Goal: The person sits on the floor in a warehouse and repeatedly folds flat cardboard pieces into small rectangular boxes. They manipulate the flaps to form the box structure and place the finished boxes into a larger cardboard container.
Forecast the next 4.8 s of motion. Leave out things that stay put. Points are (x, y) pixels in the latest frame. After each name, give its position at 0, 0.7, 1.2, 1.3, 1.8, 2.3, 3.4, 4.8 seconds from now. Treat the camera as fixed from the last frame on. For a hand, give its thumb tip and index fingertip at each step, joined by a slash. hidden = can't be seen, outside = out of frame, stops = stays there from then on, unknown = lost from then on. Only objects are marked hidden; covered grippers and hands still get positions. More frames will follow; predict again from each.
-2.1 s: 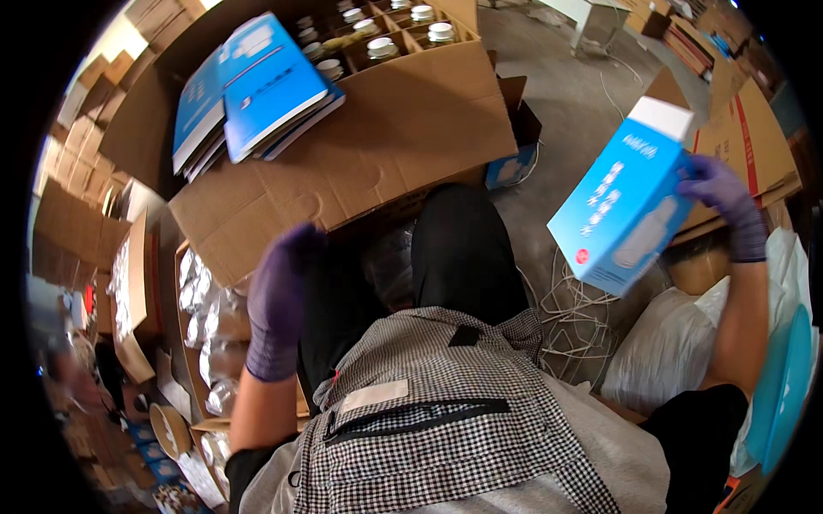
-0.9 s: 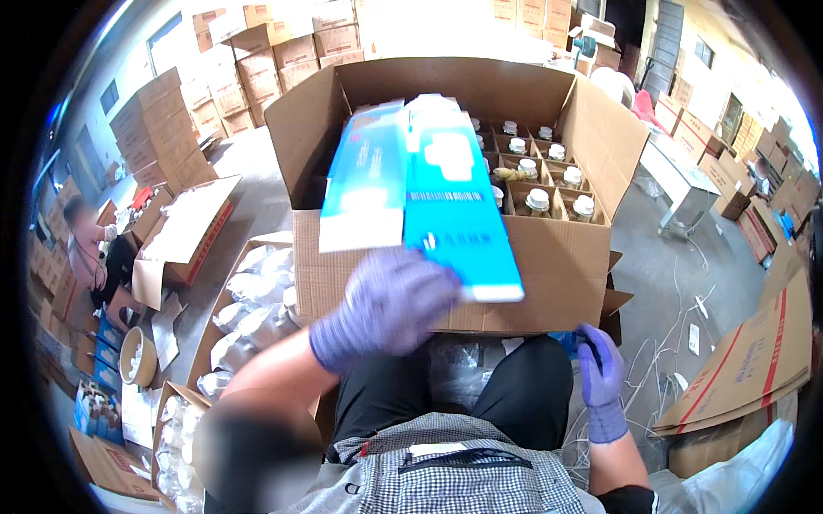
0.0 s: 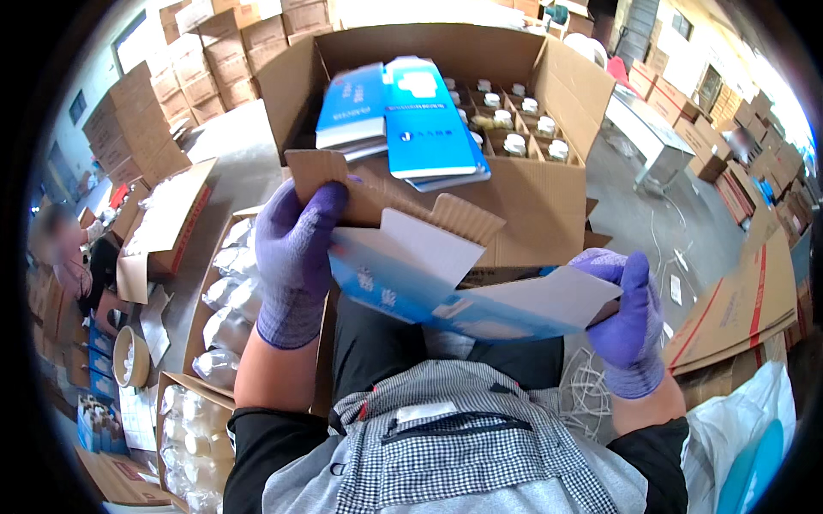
blue and white product box: (450, 276) (449, 369) (543, 350) (546, 348) (486, 330) (501, 326) (671, 301) hidden
blue and white product box: hidden hidden hidden hidden hidden hidden (443, 119) (432, 198)
left hand: (327, 191)/(339, 180) (372, 285)/(387, 250) (457, 398)/(483, 313) (487, 426)/(506, 341) (459, 298)/(442, 285) (453, 303)/(463, 265) (454, 284)/(465, 276) (466, 355)/(478, 326)
right hand: (647, 278)/(567, 266) (545, 420)/(544, 345) (572, 379)/(583, 321) (568, 383)/(581, 318) (517, 434)/(515, 354) (498, 417)/(495, 360) (705, 301)/(713, 285) (517, 239)/(491, 238)

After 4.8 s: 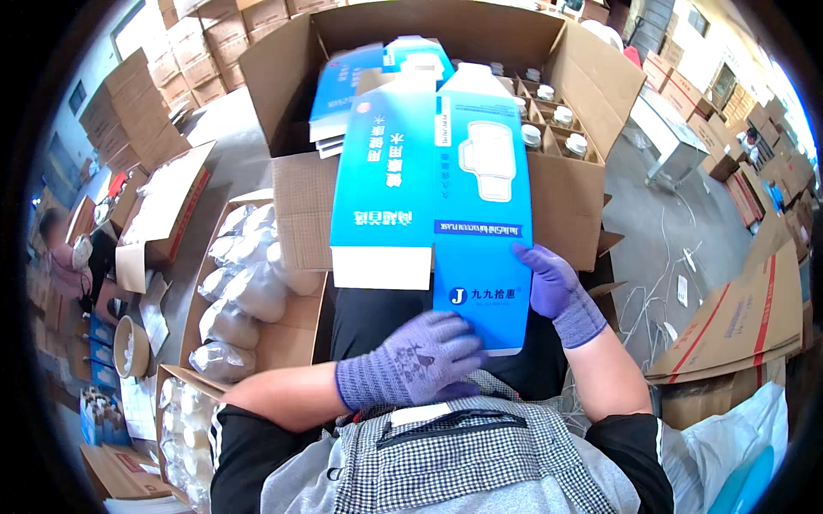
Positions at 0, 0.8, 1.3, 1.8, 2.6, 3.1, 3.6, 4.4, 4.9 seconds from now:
blue and white product box: (435, 199) (440, 307) (492, 389) (497, 373) (572, 419) (698, 264) (612, 209) hidden hidden
blue and white product box: hidden hidden hidden hidden hidden (401, 101) (401, 101) (402, 113) (427, 201)
left hand: (466, 375)/(482, 346) (321, 233)/(306, 190) (450, 431)/(439, 346) (463, 356)/(482, 295) (611, 410)/(618, 353) (490, 283)/(496, 270) (470, 299)/(465, 302) (451, 218)/(450, 186) (287, 171)/(274, 143)
right hand: (529, 247)/(500, 241) (570, 355)/(587, 300) (540, 471)/(548, 404) (509, 409)/(531, 364) (580, 271)/(560, 248) (717, 246)/(721, 249) (599, 237)/(604, 234) (565, 265)/(552, 244) (497, 324)/(489, 304)

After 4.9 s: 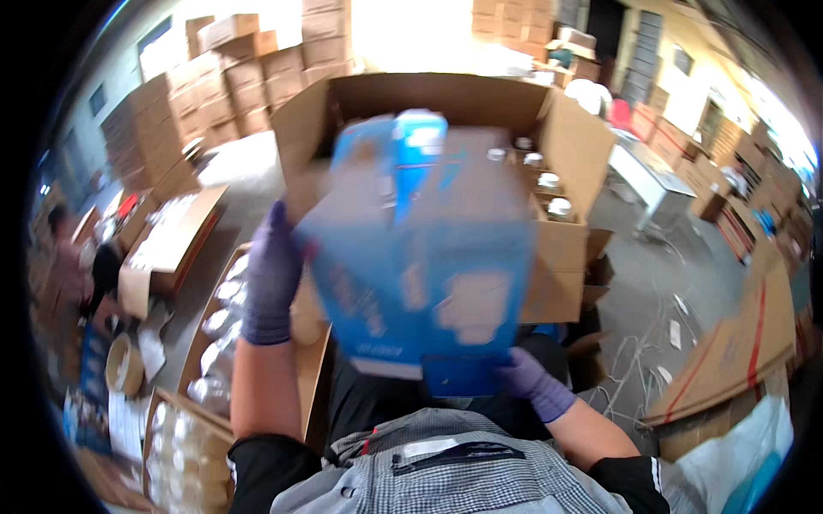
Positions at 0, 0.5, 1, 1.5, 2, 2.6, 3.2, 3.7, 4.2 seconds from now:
blue and white product box: (418, 263) (429, 347) (488, 393) (447, 392) (456, 405) (686, 309) (610, 292) (600, 280) (600, 280)
blue and white product box: hidden hidden hidden hidden hidden (399, 170) (399, 170) (402, 176) (442, 261)
left hand: (299, 232)/(288, 206) (307, 260)/(319, 257) (435, 441)/(425, 404) (409, 360)/(418, 321) (421, 368)/(443, 346) (490, 311)/(517, 297) (425, 361)/(429, 363) (444, 269)/(449, 197) (468, 408)/(481, 388)
right hand: (483, 371)/(475, 354) (533, 360)/(513, 347) (544, 397)/(550, 359) (487, 421)/(477, 396) (503, 444)/(495, 415) (734, 256)/(731, 268) (595, 316)/(605, 317) (622, 306)/(623, 295) (502, 305)/(486, 302)

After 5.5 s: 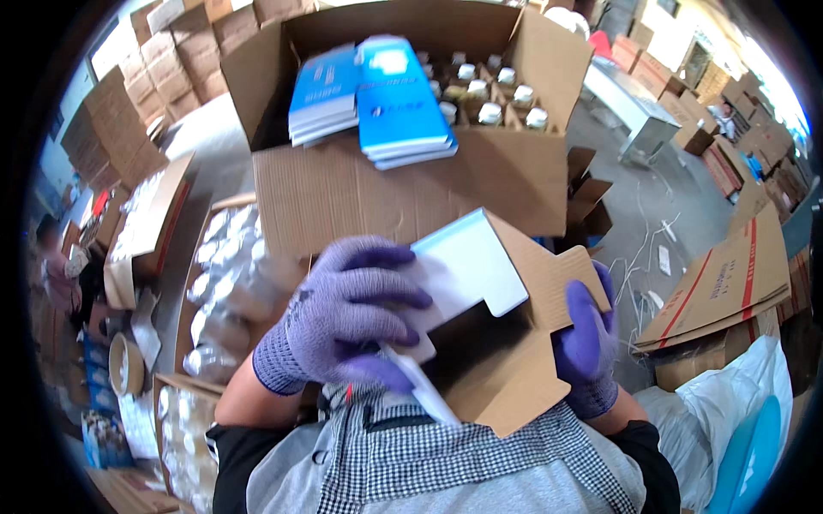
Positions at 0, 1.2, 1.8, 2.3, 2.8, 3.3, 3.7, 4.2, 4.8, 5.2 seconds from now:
blue and white product box: (489, 321) (558, 357) (666, 260) (594, 252) (608, 239) stops
blue and white product box: hidden hidden (387, 94) (387, 94) (369, 90) (393, 167) (406, 210) (521, 289) (451, 293) (469, 320)
left hand: (405, 387)/(401, 333) (551, 342)/(579, 295) (406, 277)/(415, 270) (431, 290)/(437, 274) (404, 161)/(400, 136) (351, 251)/(301, 212) (272, 135)/(286, 139) (433, 367)/(445, 281) (425, 271)/(413, 188) (430, 285)/(444, 250)
right hand: (558, 297)/(555, 261) (491, 197)/(492, 197) (678, 271)/(694, 259) (586, 280)/(588, 275) (583, 242)/(581, 228) (469, 248)/(458, 232) (561, 245)/(528, 183) (578, 247)/(584, 215) (485, 340)/(484, 287) (561, 294)/(543, 249)

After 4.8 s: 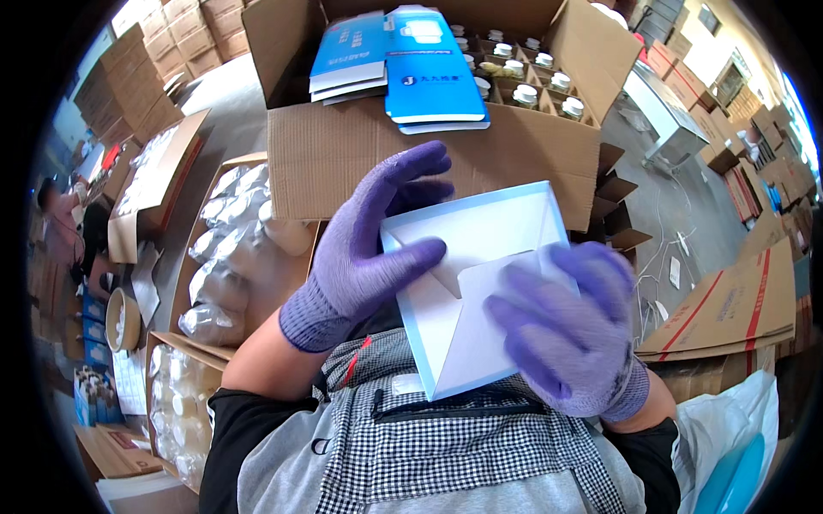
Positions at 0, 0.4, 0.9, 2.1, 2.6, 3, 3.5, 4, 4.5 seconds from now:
blue and white product box: (478, 289) (496, 322) (691, 293) (626, 293) stops
blue and white product box: hidden hidden (534, 86) (425, 55) (417, 59) (467, 144) (442, 216) (510, 333) (473, 308)
left hand: (452, 260)/(447, 163) (456, 278)/(474, 238) (519, 224)/(558, 167) (447, 141)/(447, 98) (433, 166)/(442, 142) (400, 227)/(366, 165) (302, 113)/(315, 107) (419, 406)/(438, 308) (436, 295)/(439, 263)
right hand: (506, 345)/(514, 286) (595, 306)/(581, 252) (757, 266)/(750, 266) (615, 328)/(627, 315) (499, 275)/(495, 253) (500, 240)/(487, 227) (611, 237)/(585, 208) (569, 365)/(580, 306) (522, 388)/(523, 338)

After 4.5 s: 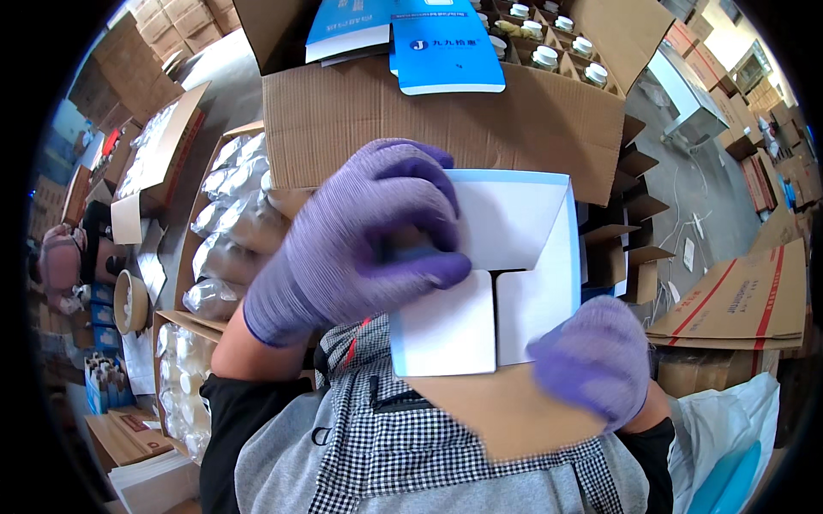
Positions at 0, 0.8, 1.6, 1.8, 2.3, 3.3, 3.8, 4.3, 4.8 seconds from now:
blue and white product box: (486, 296) (550, 354) (581, 327) (584, 317) (602, 311) hidden hidden hidden hidden
blue and white product box: (411, 39) (411, 39) (411, 39) (411, 39) (404, 27) (455, 182) (508, 334) (481, 298) (527, 343)
left hand: (443, 278)/(447, 241) (528, 340)/(557, 243) (401, 211)/(421, 202) (418, 214)/(433, 198) (422, 111)/(426, 64) (262, 58)/(283, 52) (373, 406)/(401, 287) (436, 223)/(446, 162) (504, 272)/(522, 228)
right hand: (536, 383)/(541, 330) (574, 165)/(556, 155) (568, 360)/(575, 354) (574, 347)/(578, 339) (614, 324)/(622, 307) (629, 201)/(630, 156) (573, 344)/(592, 311) (488, 426)/(504, 348) (611, 166)/(578, 143)

